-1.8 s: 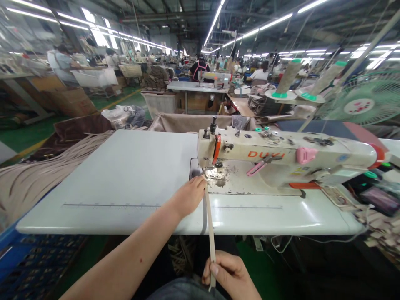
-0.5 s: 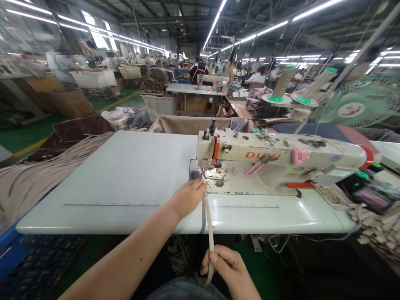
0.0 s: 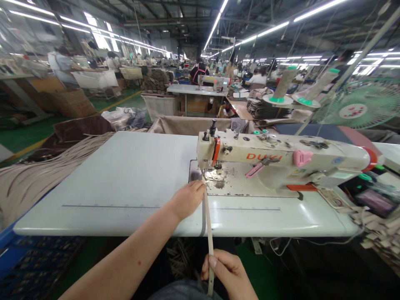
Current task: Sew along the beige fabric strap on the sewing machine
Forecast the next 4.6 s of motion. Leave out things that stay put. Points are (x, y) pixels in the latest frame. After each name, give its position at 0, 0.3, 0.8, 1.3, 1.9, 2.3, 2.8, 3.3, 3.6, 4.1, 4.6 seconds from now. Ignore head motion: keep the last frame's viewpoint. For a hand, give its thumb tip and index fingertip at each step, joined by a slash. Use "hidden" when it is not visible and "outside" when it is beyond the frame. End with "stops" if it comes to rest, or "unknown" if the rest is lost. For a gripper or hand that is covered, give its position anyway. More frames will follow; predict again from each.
beige fabric strap: (209, 227) (209, 226) (210, 224) (208, 218) (209, 225) stops
right hand: (209, 254)/(203, 272) (209, 256)/(203, 274) (206, 264)/(204, 272) (206, 236)/(202, 234) (209, 245)/(203, 260) (209, 248)/(203, 263) (208, 250)/(202, 267) (206, 258)/(203, 266) (208, 249)/(201, 254) (209, 250)/(202, 264) (209, 251)/(203, 267)

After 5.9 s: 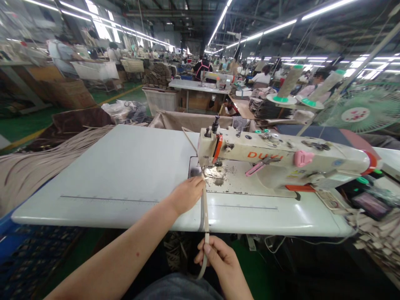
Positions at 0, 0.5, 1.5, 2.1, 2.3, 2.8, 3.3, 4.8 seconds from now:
right hand: (205, 244)/(199, 249) (205, 245)/(198, 260) (206, 245)/(200, 263) (204, 247)/(201, 252) (203, 241)/(202, 242) (204, 225)/(204, 242) (211, 231)/(205, 239) (208, 239)/(201, 239)

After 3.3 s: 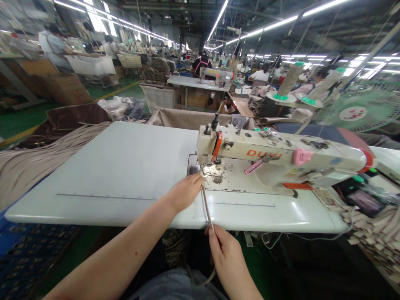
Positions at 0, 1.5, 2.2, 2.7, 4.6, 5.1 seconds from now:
beige fabric strap: (208, 212) (206, 216) (206, 224) (207, 223) hidden hidden
right hand: (210, 228)/(204, 236) (207, 236)/(199, 236) (205, 252)/(198, 264) (207, 253)/(199, 270) unknown

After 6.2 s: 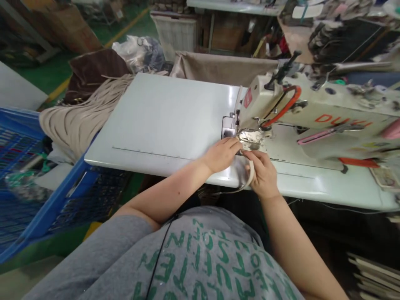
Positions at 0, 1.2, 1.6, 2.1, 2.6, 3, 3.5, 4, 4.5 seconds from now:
beige fabric strap: (250, 164) (240, 175) (240, 184) (241, 182) (239, 182) (241, 182) (242, 177) (241, 179) (241, 181)
left hand: (234, 149)/(241, 149) (235, 154)/(243, 149) (237, 157)/(239, 156) (236, 157)/(238, 156) (237, 155)/(240, 149) (236, 155)/(238, 154) stops
right hand: (245, 165)/(243, 151) (249, 180)/(234, 177) (241, 206)/(232, 218) (242, 201)/(234, 214) (241, 203)/(233, 214) (241, 204)/(235, 217) (244, 192)/(236, 190) (245, 194)/(236, 200) (244, 195)/(236, 206)

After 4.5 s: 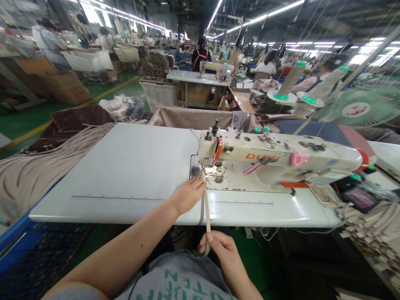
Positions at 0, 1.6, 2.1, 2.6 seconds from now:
beige fabric strap: (208, 215) (210, 203) (210, 202) (208, 205)

